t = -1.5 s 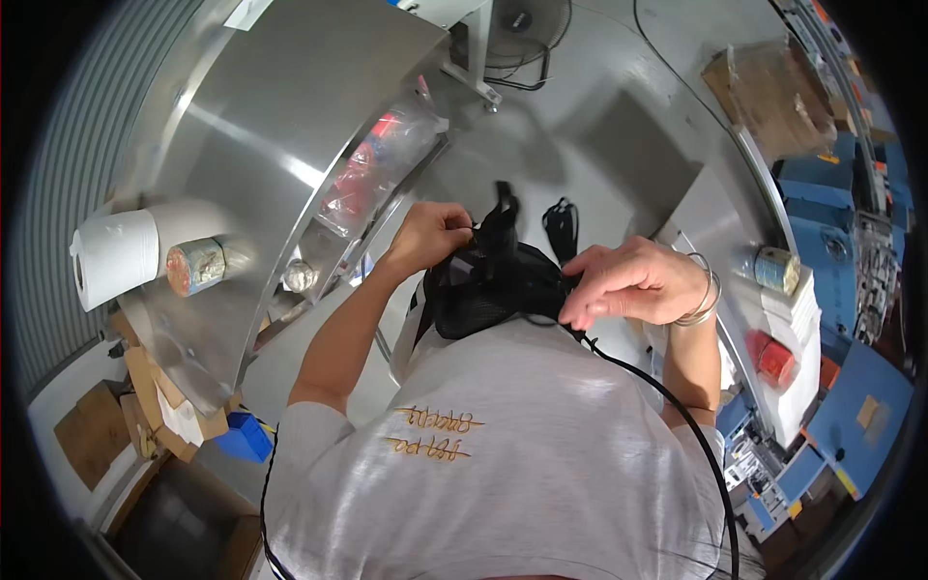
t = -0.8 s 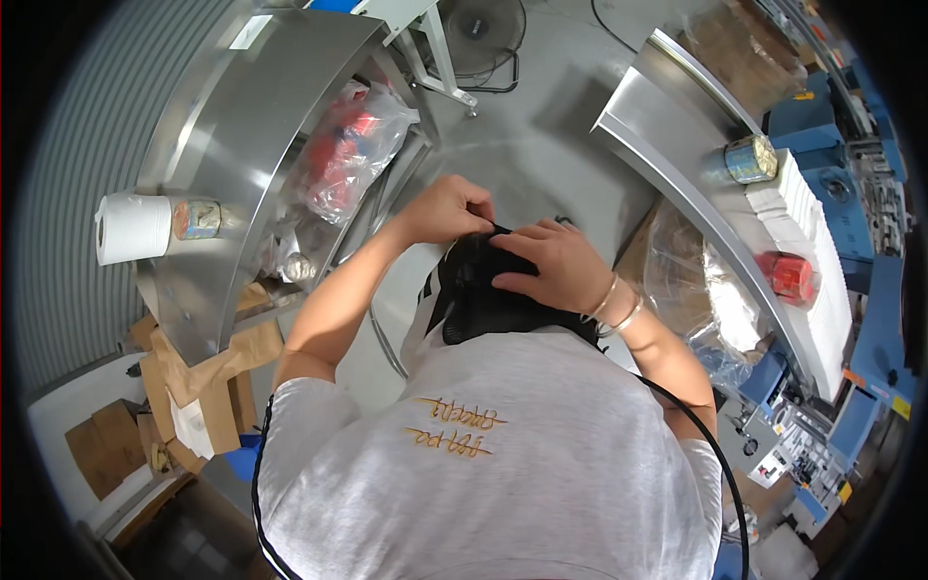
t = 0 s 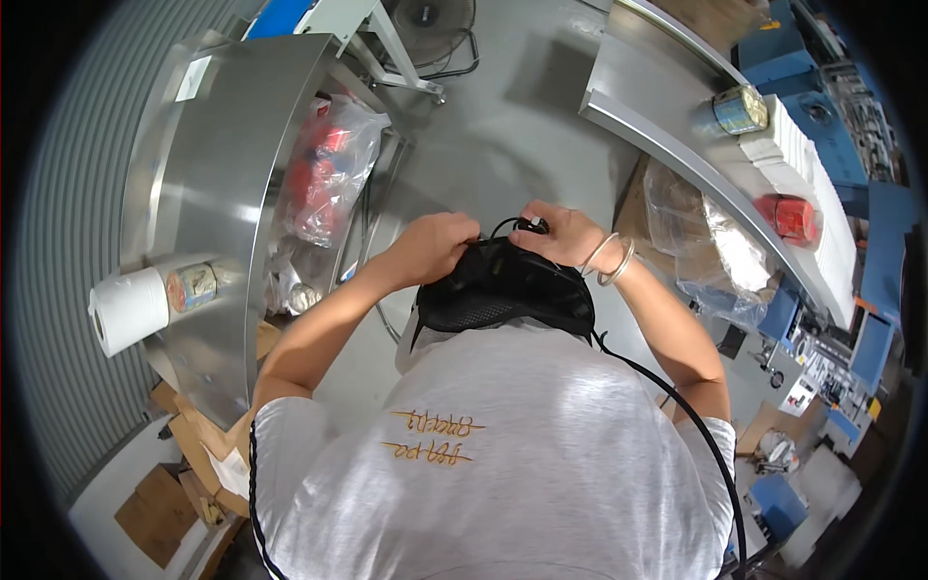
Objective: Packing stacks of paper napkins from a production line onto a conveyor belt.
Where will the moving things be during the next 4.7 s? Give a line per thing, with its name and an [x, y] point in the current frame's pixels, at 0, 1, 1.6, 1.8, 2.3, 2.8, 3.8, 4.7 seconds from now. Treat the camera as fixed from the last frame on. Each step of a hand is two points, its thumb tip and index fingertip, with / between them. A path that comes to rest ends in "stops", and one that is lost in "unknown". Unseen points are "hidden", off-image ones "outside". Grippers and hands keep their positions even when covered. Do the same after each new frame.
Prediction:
coiled black cable: [522, 228] [483, 249] hidden hidden hidden hidden hidden hidden
left hand: [468, 247]/[469, 238] [466, 221]/[468, 216] [445, 221]/[449, 219] [451, 186]/[465, 174] [496, 231]/[507, 222] [718, 122]/[735, 111] [783, 140]/[753, 87] [781, 141]/[765, 101]
right hand: [513, 240]/[526, 221] [509, 285]/[498, 266] [517, 285]/[491, 238] [586, 232]/[586, 206] [553, 255]/[551, 236] [708, 234]/[698, 216] [813, 183]/[813, 185] [806, 178]/[808, 183]

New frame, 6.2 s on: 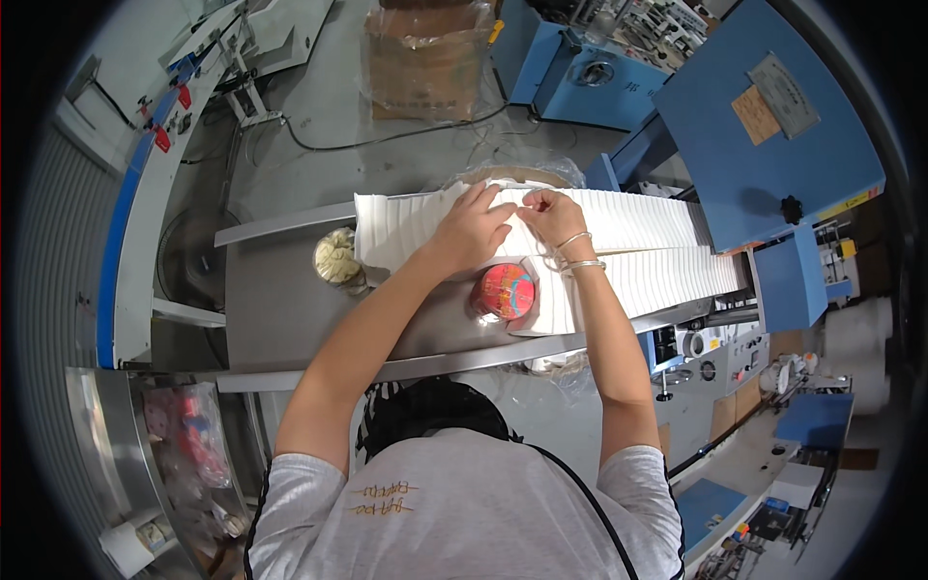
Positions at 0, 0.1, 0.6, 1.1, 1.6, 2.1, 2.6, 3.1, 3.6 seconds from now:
can with pale yellow top: [338, 257] [338, 257] [338, 257] [338, 257] [338, 257] [270, 288] [444, 188] [465, 228] [465, 228]
stack of white napkins: [428, 225] [425, 225] [412, 241] [367, 264] [390, 273] [390, 273] [390, 273] [390, 273] [358, 260]
left hand: [506, 231]/[514, 207] [510, 234]/[518, 210] [466, 238]/[459, 228] [438, 285]/[429, 275] [288, 251]/[286, 209] [275, 287]/[245, 253] [460, 205]/[428, 163] [411, 207]/[387, 169] [273, 236]/[283, 252]
right hand: [518, 213]/[527, 207] [522, 212]/[529, 206] [525, 216]/[522, 213] [524, 228]/[514, 216] [520, 241]/[515, 211] [512, 247]/[508, 207] [507, 251]/[500, 207] [506, 277]/[516, 269] [389, 293]/[419, 276]

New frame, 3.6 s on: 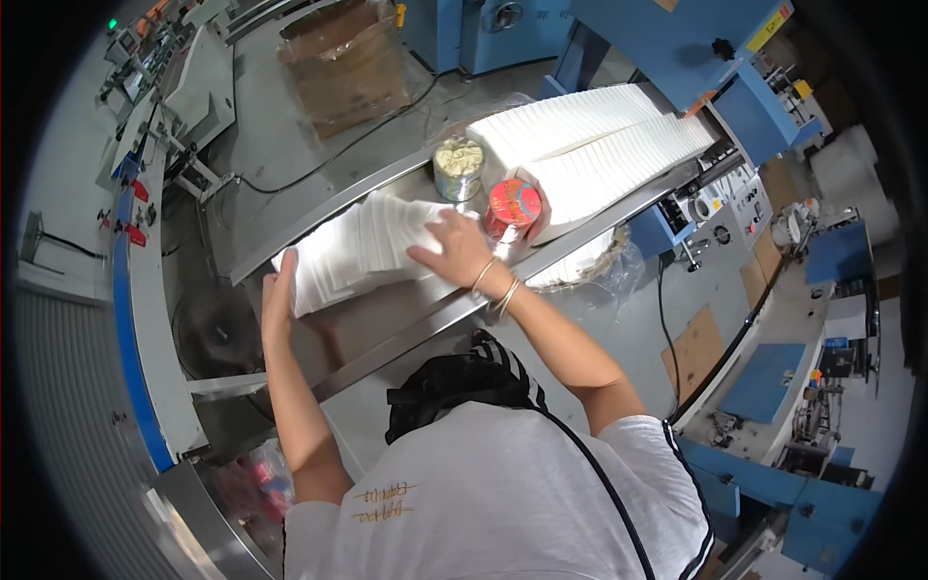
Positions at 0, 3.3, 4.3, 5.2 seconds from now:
coiled black cable: hidden [516, 436] [463, 448] [431, 439]
left hand: [283, 255]/[295, 273] [474, 423]/[473, 419] [458, 416]/[452, 411] [445, 418]/[440, 416]
right hand: [414, 251]/[434, 229] [529, 426]/[532, 409] [485, 465]/[480, 460] [465, 474]/[456, 433]

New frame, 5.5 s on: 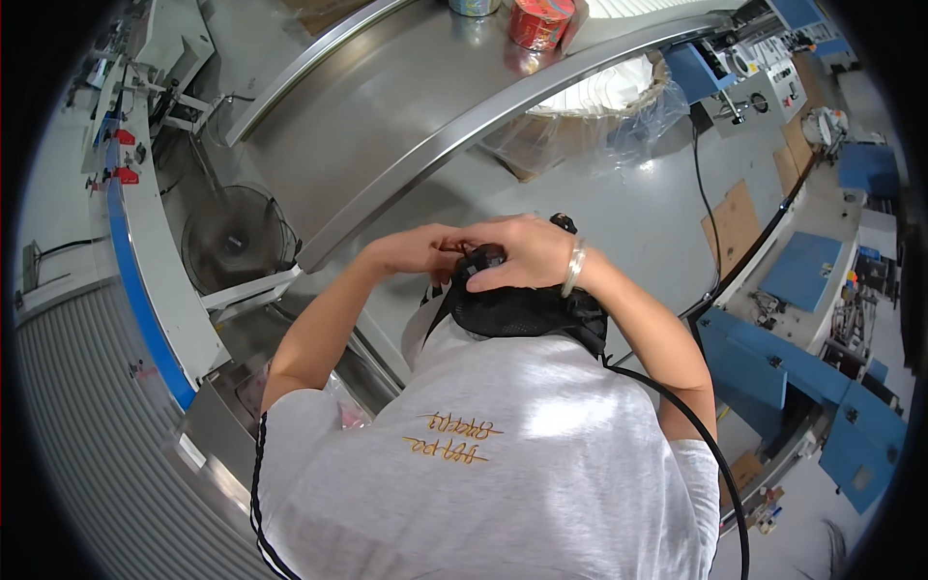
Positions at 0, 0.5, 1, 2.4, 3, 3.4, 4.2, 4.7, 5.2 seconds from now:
can with pale yellow top: [474, 6] [474, 6] [474, 6] [474, 6] [452, 40] [415, 86] stops
left hand: [462, 263]/[468, 263] [448, 261]/[442, 264] [439, 263]/[437, 263] [533, 59]/[503, 19] [457, 59]/[437, 21] outside [551, 38]/outside outside outside/[461, 1]
right hand: [480, 282]/[460, 239] [475, 280]/[476, 263] [458, 284]/[446, 274] [530, 22]/[524, 6] outside outside [587, 32]/[564, 6] [638, 5]/outside outside

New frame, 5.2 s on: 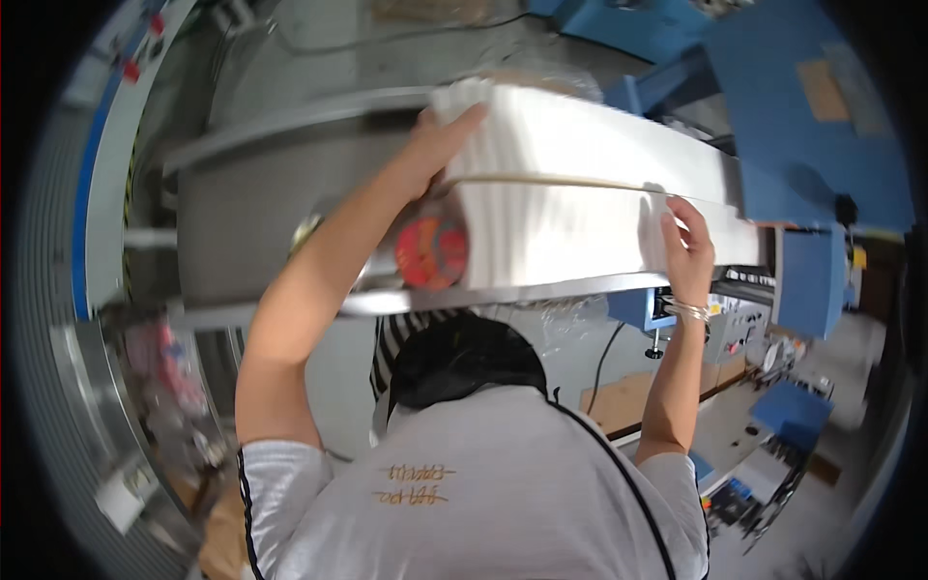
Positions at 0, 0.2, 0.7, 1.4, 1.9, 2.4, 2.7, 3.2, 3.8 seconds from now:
can with pale yellow top: [307, 235] [307, 235] [307, 235] [307, 235] [307, 235] [307, 235] [307, 235] [307, 235] [335, 244]
long stack of white napkins: [573, 142] [586, 146] [582, 140] [580, 135] [583, 140] [555, 129] [468, 128] [282, 164] [340, 155]
left hand: [479, 110]/[453, 118] [495, 121]/[474, 119] [492, 121]/[472, 116] [490, 121]/[459, 113] [497, 129]/[454, 116] [492, 119]/[477, 115] [372, 127]/[371, 122] [199, 166]/[219, 164] [235, 157]/[241, 148]
right hand: [670, 216]/[673, 198] [700, 198]/[703, 186] [678, 151]/[679, 153] [686, 150]/[684, 149] [667, 151]/[666, 161] [647, 133]/[652, 147] [571, 115]/[584, 125] [380, 135]/[416, 151] [332, 269]/[352, 222]

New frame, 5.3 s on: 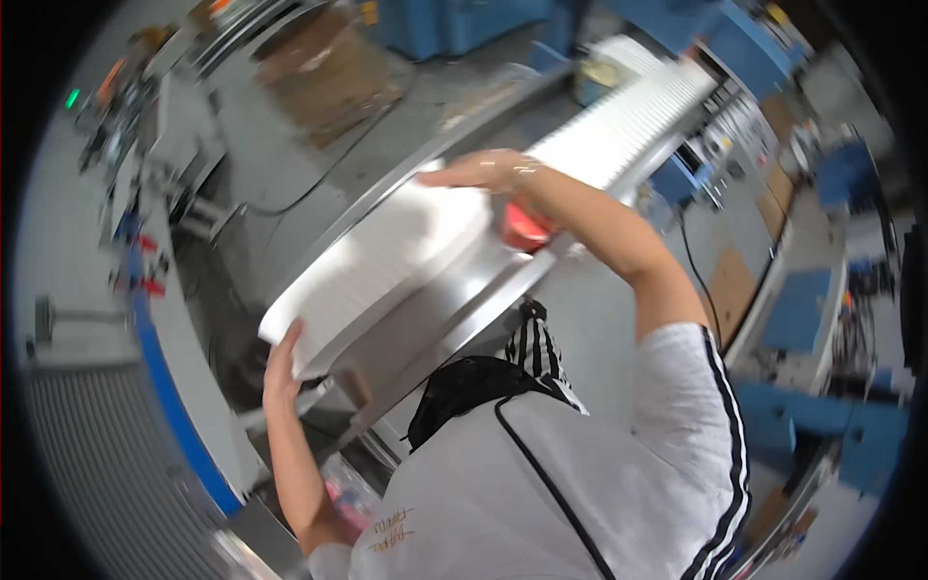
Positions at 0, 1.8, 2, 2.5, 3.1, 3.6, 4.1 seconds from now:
long stack of white napkins: [374, 268] outside outside outside outside stops
small bundle of white napkins: hidden hidden hidden hidden [226, 531] [225, 508] [167, 442]
left hand: [295, 323]/[300, 317] outside outside outside [253, 523]/[242, 532] [257, 527]/[249, 538] [259, 531]/[248, 534]
right hand: [420, 189]/[439, 192] [268, 551]/[272, 535] [261, 553]/[262, 533] [246, 532]/[253, 519] [245, 510]/[238, 516] [230, 493]/[231, 488] [245, 506]/[238, 519]

